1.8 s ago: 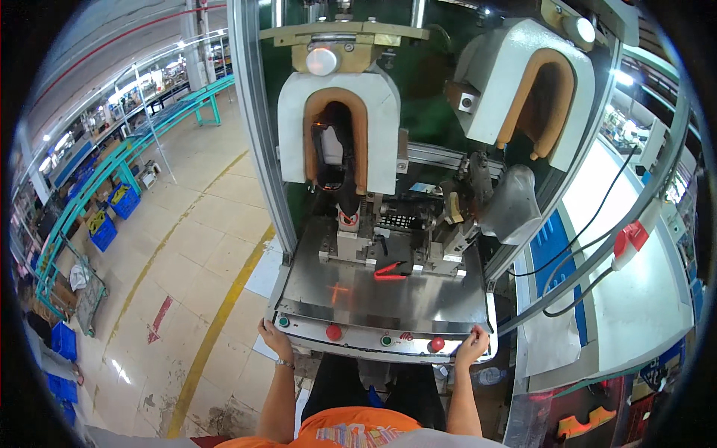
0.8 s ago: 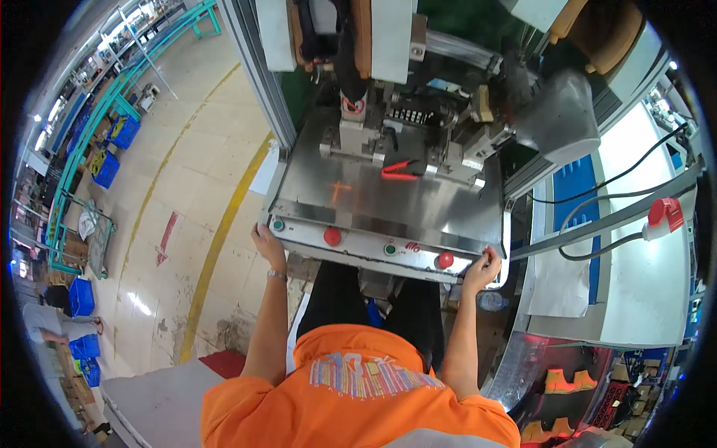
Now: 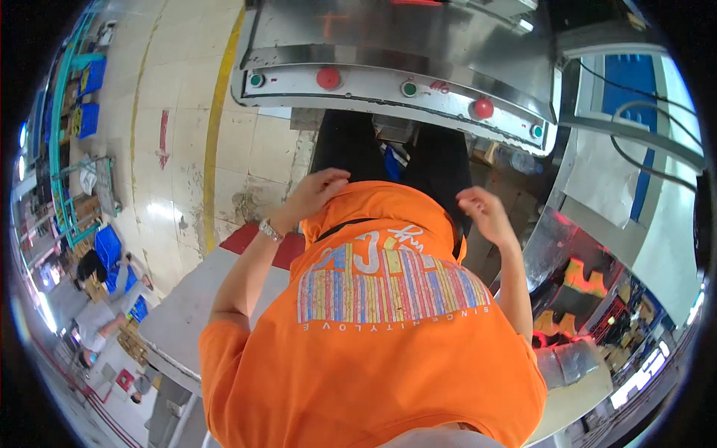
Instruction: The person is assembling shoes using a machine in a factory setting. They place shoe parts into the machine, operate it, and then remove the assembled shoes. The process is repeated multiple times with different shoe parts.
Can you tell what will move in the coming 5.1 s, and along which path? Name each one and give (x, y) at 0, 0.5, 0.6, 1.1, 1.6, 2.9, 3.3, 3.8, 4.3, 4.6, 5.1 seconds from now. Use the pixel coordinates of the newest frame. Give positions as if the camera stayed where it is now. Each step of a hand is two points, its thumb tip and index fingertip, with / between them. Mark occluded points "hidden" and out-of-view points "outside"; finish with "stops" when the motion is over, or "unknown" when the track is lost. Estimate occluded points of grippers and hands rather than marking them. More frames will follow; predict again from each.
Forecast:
black leather boot upper: hidden (534, 300) (534, 300) (534, 300) (534, 300) (534, 300) (534, 300) (534, 300) (557, 290) (600, 258) (614, 173)
left hand: (339, 182)/(341, 174) (373, 143)/(367, 140) (376, 142)/(372, 139) (381, 146)/(383, 139) (400, 185)/(399, 183) (315, 175)/(317, 171) (302, 151)/(300, 146) (379, 149)/(386, 138) (455, 180)/(466, 171) (556, 191)/(557, 182) (589, 86)/(597, 58)
right hand: (463, 204)/(461, 201) (479, 212)/(488, 200) (492, 215)/(502, 206) (458, 252)/(457, 252) (475, 207)/(474, 208) (452, 198)/(454, 186) (471, 164)/(474, 155) (549, 275)/(555, 279) (556, 300)/(557, 296) (558, 309)/(582, 272) (623, 158)/(603, 114)

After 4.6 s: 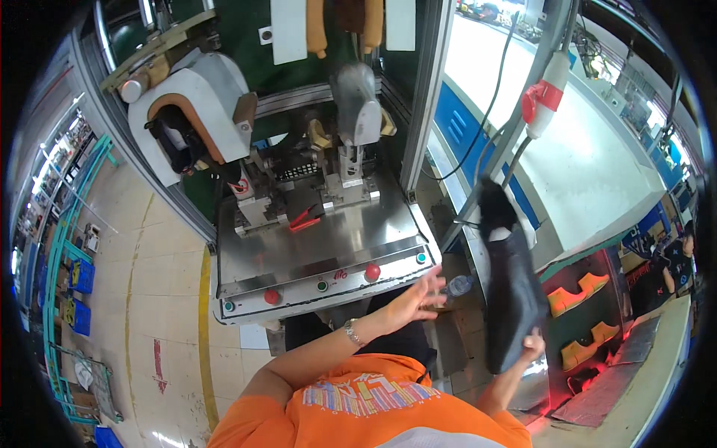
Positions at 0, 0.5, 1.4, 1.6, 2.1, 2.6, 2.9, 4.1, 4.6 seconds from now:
black leather boot upper: (510, 280) (388, 238) (363, 126) (364, 107) (362, 110) (362, 114) (362, 114) (351, 101) (351, 101)
left hand: (421, 280)/(436, 275) (345, 220)/(352, 200) (328, 125)/(316, 110) (367, 173)/(382, 145) (387, 191)/(395, 153) (380, 198)/(392, 162) (384, 200)/(397, 162) (166, 154)/(151, 143) (162, 125)/(158, 114)
right hand: (524, 343)/(521, 303) (417, 222)/(401, 213) (391, 131)/(386, 132) (379, 178)/(362, 173) (380, 169)/(365, 158) (379, 161)/(368, 152) (374, 166)/(365, 156) (428, 256)/(445, 239) (434, 254)/(449, 241)

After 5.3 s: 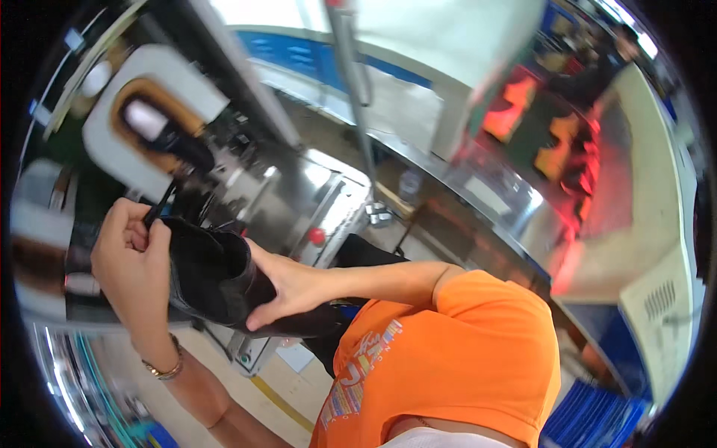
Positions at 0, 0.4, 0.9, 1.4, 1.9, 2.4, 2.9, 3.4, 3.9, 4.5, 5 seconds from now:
black leather boot upper: (224, 278) (431, 187) (504, 114) (498, 107) (498, 107) (498, 107) hidden hidden hidden hidden hidden
black leather boot upper: hidden (531, 163) (531, 163) (531, 163) (528, 152) (399, 158) (282, 271) (261, 314) (162, 295) (113, 262) (116, 241)
left hand: (157, 224)/(148, 218) (306, 177)/(306, 144) (309, 229)/(310, 210) (313, 255)/(312, 242) (338, 253)/(338, 238) (350, 162)/(366, 157) (246, 268)/(258, 246) (224, 355)/(227, 313) (139, 319)/(128, 305) (89, 285)/(85, 273) (82, 263)/(81, 253)
right hand: (258, 327)/(231, 245) (458, 187)/(445, 170) (501, 116)/(522, 131) (497, 138)/(504, 122) (539, 148)/(541, 143) (441, 173)/(449, 158) (332, 187)/(301, 180) (222, 261)/(227, 264) (141, 262)/(133, 260) (98, 235)/(93, 230) (91, 215)/(87, 198)

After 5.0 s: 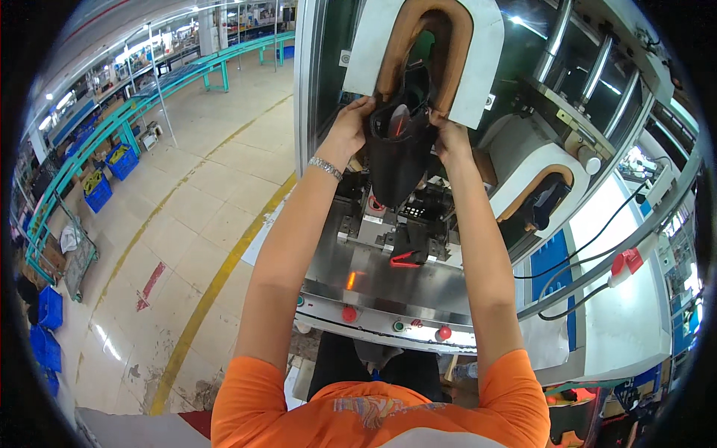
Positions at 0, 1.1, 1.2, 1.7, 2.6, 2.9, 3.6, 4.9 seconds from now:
black leather boot upper: (540, 207) (540, 207) (540, 207) (540, 207) (540, 207) (540, 207) (540, 207) (488, 328)
black leather boot upper: (398, 143) (395, 132) (395, 132) (398, 131) (400, 129) (399, 128) (404, 149) (404, 149)
left hand: (370, 99)/(378, 97) (390, 198)/(402, 174) (388, 198)/(400, 173) (386, 205)/(400, 176) (387, 206)/(401, 175) (386, 208)/(401, 176) (305, 248)/(296, 222) (473, 357)/(471, 329)
right hand: (426, 114)/(435, 104) (392, 187)/(382, 182) (392, 187)/(383, 183) (395, 189)/(389, 189) (389, 192)/(384, 195) (389, 191)/(384, 192) (406, 250)/(406, 242) (475, 324)/(483, 305)

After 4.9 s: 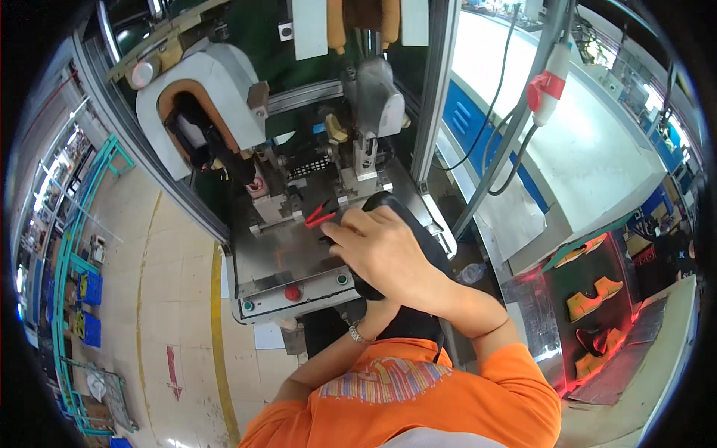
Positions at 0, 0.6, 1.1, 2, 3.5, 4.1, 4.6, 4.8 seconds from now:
black leather boot upper: (406, 241) (440, 286) (612, 277) hidden hidden hidden hidden hidden
black leather boot upper: (594, 339) (594, 339) (594, 339) (586, 284) (428, 208) (378, 104) (380, 121) (374, 103)
left hand: (412, 277)/(394, 249) (425, 273)/(431, 270) (397, 291)/(400, 285) (292, 306)/(294, 300) (378, 156)/(382, 168) (333, 83)/(340, 84) (362, 133)/(348, 116) (398, 146)/(410, 125)
right hand: (349, 252)/(340, 228) (456, 313)/(457, 301) (625, 268)/(622, 271) (557, 301)/(563, 298) (445, 182)/(420, 180) (410, 66)/(404, 69) (420, 137)/(397, 137) (401, 166)/(380, 160)

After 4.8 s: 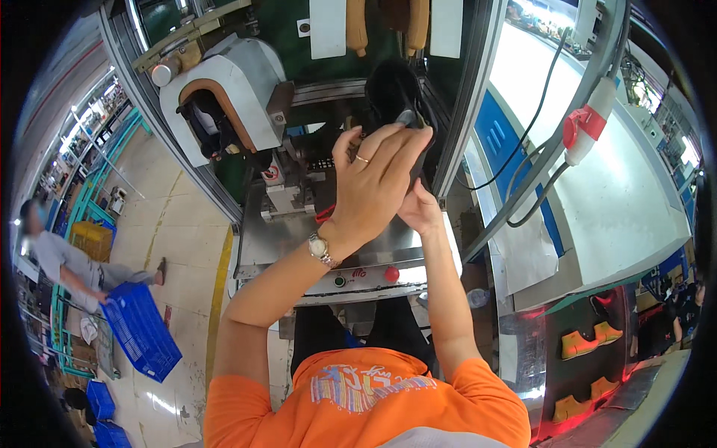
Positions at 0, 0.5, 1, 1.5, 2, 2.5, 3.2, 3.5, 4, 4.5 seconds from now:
left hand: (408, 165)/(423, 145) (413, 191)/(424, 160) (410, 196)/(421, 166) (416, 198)/(422, 161) (417, 199)/(421, 165) (414, 206)/(421, 170) (403, 251)/(433, 234) (316, 268)/(321, 254) (326, 272)/(323, 262) (402, 335)/(409, 294)
right hand: (419, 182)/(398, 171) (403, 161)/(385, 155) (400, 156)/(386, 153) (407, 181)/(395, 176) (415, 201)/(405, 193) (409, 183)/(402, 175) (413, 178)/(411, 172) (446, 253)/(461, 238) (450, 264)/(467, 244) (401, 248)/(369, 236)

